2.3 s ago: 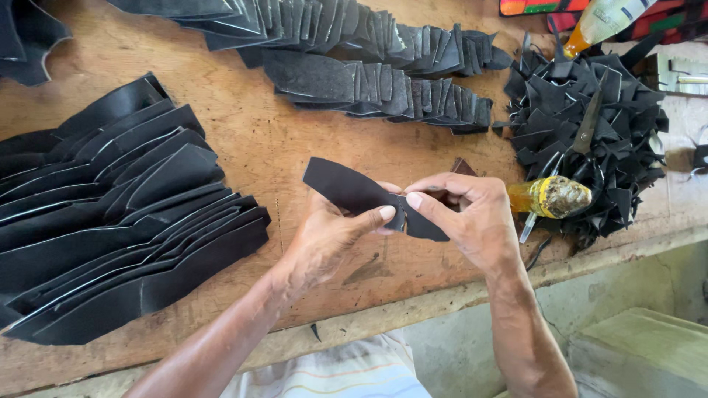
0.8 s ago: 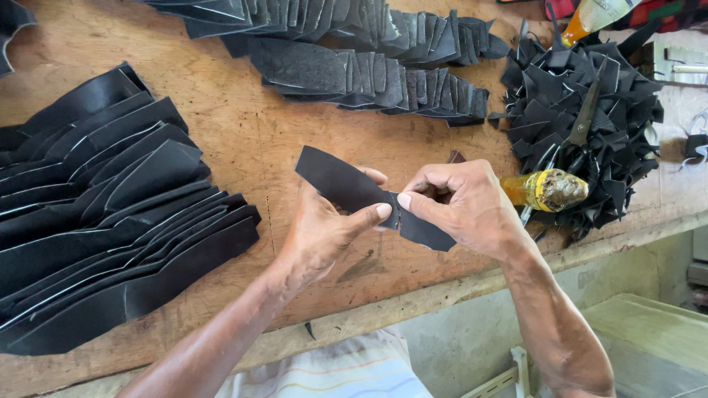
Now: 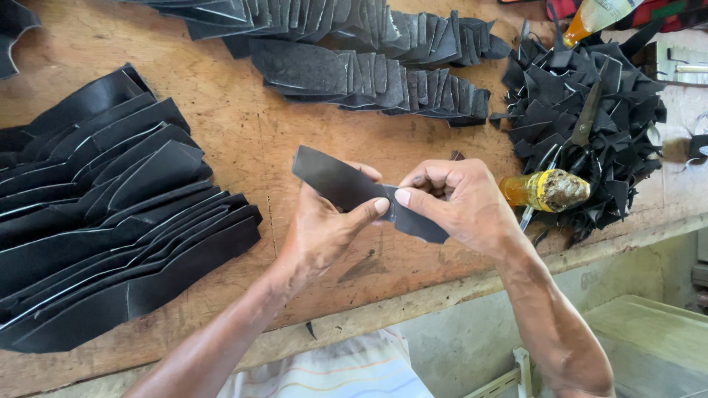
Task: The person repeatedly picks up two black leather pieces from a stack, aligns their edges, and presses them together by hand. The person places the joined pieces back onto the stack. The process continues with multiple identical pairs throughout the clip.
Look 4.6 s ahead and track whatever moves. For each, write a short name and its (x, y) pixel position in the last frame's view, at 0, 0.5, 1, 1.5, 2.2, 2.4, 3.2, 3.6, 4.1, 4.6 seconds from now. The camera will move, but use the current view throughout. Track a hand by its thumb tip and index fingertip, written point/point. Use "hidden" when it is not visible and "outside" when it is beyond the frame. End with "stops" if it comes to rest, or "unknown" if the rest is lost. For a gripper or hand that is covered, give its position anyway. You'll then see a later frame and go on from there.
joined black leather strip: (367, 196) (367, 190) (365, 190) (362, 189) (362, 183) (360, 183) (358, 184) (352, 189) stops
left hand: (387, 203)/(375, 179) (380, 205)/(376, 175) (384, 209)/(377, 172) (384, 205)/(373, 170) (364, 187)/(367, 167) (372, 196)/(368, 171) (375, 197)/(366, 169) (374, 204)/(369, 171) (378, 206)/(372, 178) (374, 199)/(371, 179)
right hand: (404, 197)/(401, 195) (410, 213)/(401, 195) (409, 217)/(400, 195) (405, 211)/(396, 189) (404, 207)/(397, 185) (403, 206)/(397, 184) (398, 204)/(396, 195) (391, 210)/(391, 206) (398, 204)/(391, 203) (395, 201)/(392, 201)

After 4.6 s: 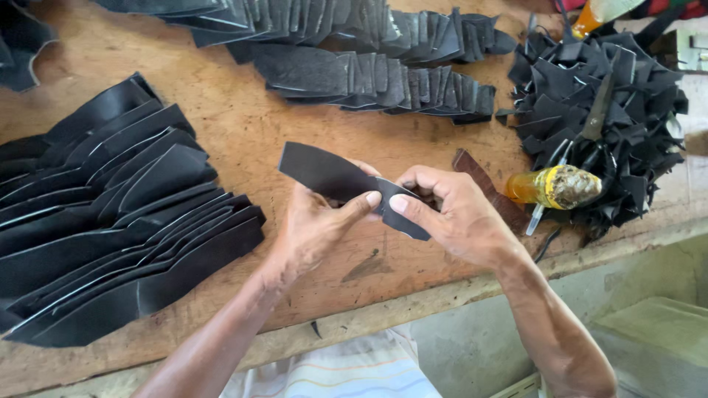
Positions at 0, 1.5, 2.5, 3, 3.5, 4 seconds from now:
joined black leather strip: (356, 189) (366, 181) (368, 182) (378, 197) (386, 179) (407, 181)
left hand: (375, 198)/(372, 179) (382, 208)/(378, 179) (375, 206)/(380, 185) (379, 208)/(385, 191) (386, 216)/(387, 185) (375, 216)/(375, 164)
right hand: (395, 200)/(393, 200) (392, 218)/(389, 207) (392, 215)/(388, 203) (393, 210)/(394, 203) (404, 202)/(400, 187) (431, 182)/(420, 176)

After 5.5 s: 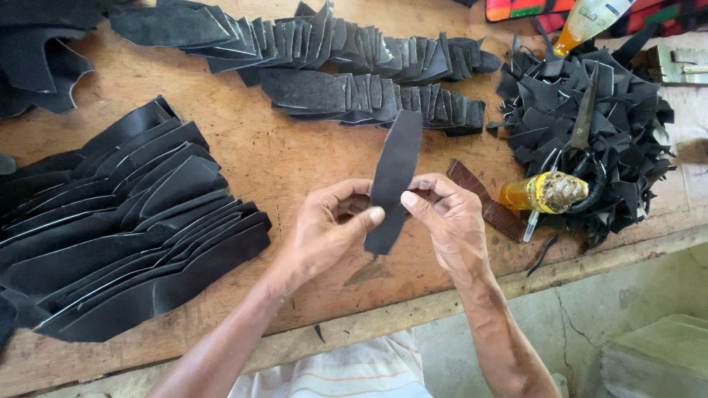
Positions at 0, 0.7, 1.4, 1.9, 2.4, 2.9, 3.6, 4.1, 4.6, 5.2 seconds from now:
joined black leather strip: (394, 182) (147, 304) (189, 247) stops
long black leather piece: (168, 27) (168, 27) (168, 27) (168, 27) (168, 27) (168, 27) (168, 27) (168, 27) (216, 38) (255, 106)
left hand: (376, 219)/(381, 194) (280, 347)/(274, 333) (190, 296)/(145, 248) (193, 278)/(174, 226) (89, 224)/(57, 166) outside (151, 240)/(94, 168) (188, 199)/(147, 136) (215, 45)/(206, 30) (215, 60)/(202, 16)
right hand: (405, 198)/(401, 186) (204, 292)/(171, 289) (179, 209)/(138, 196) (102, 196)/(91, 155) (102, 135)/(72, 96) outside (24, 114)/(12, 88) (213, 106)/(180, 79) (240, 38)/(239, 22) (251, 34)/(233, 3)

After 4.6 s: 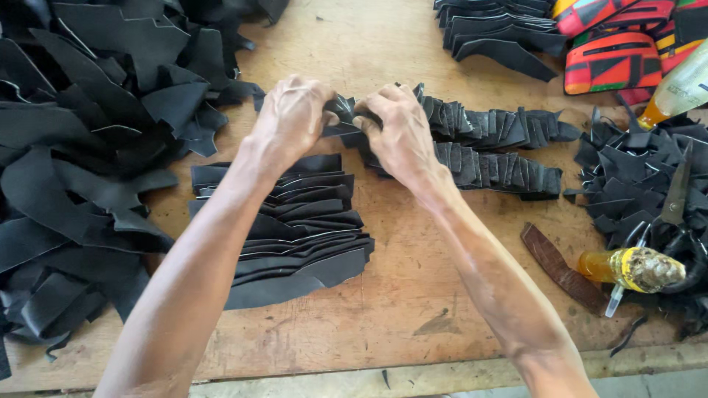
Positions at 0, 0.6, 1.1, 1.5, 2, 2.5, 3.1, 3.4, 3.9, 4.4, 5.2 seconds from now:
long black leather piece: (330, 113) (365, 175) (427, 233) (463, 235) (448, 261) (437, 283) (436, 273) (430, 287) (445, 279) (456, 301) (520, 229)
short black leather piece: hidden hidden hidden hidden hidden (544, 254) (528, 246) (523, 256) (504, 242) (439, 236) (453, 255)
left hand: (335, 123)/(330, 112) (357, 150)/(356, 122) (416, 212)/(412, 189) (457, 255)/(449, 205) (482, 295)/(473, 258) (466, 284)/(459, 277) (450, 262)/(464, 239) (455, 268)/(464, 253) (460, 275)/(465, 253) (456, 256)/(456, 247) (466, 267)/(465, 269)
right hand: (355, 118)/(357, 107) (366, 117)/(357, 97) (435, 235)/(416, 200) (469, 238)/(468, 209) (472, 267)/(459, 235) (539, 256)/(545, 235) (526, 251)/(538, 229) (517, 258)/(518, 245) (499, 253)/(505, 226) (495, 248)/(489, 206) (518, 232)/(504, 230)

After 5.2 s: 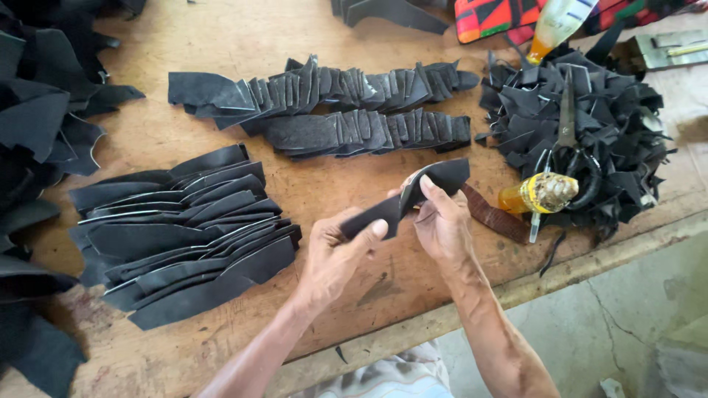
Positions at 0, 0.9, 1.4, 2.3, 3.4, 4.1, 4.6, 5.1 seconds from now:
long black leather piece: (436, 180) (420, 173) (424, 168) (417, 181) (411, 181) stops
short black leather piece: (371, 220) (369, 240) (367, 236) stops
left hand: (384, 228)/(385, 231) (371, 224)/(383, 216) (370, 215)/(376, 209) (370, 217)/(379, 208) (372, 217)/(379, 208) (365, 213)/(380, 209) (360, 212)/(373, 207) (365, 216)/(375, 211)
right hand: (431, 184)/(418, 185) (389, 184)/(395, 185) (402, 189)/(408, 175) (394, 213)/(398, 195) (391, 212)/(395, 198) (392, 209)/(392, 197) stops

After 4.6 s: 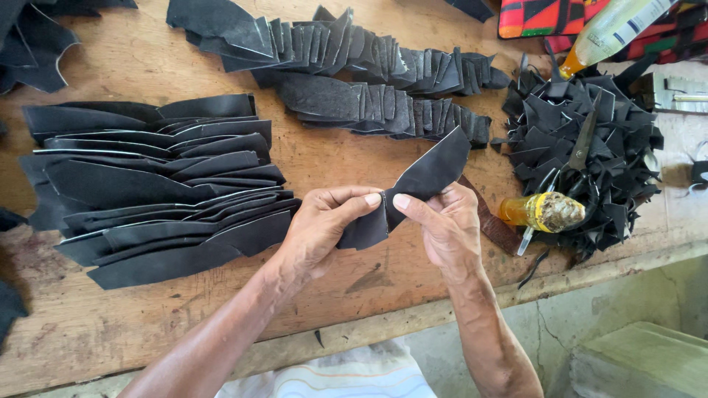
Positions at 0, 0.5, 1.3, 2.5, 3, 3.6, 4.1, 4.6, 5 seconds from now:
long black leather piece: (429, 175) (430, 176) (428, 173) (435, 179) (426, 181) (435, 180) (434, 179) (430, 172) (410, 187)
short black leather piece: (366, 226) (372, 226) (372, 228) (375, 229) (374, 235) (380, 230) (379, 229) (380, 240) (458, 227)
left hand: (375, 200)/(387, 197) (379, 206)/(388, 202) (383, 209)/(393, 201) (385, 215)/(394, 212) (386, 220)/(396, 224) (390, 219)/(396, 214) (388, 217)/(394, 212) (390, 212)/(396, 209) (408, 210)/(396, 208)
right hand: (401, 202)/(407, 187) (401, 204)/(405, 188) (402, 203)/(406, 188) (406, 213)/(411, 196) (403, 220)/(403, 203) (408, 218)/(410, 202) (404, 214)/(407, 201) (399, 227)/(407, 196) (462, 227)/(460, 202)

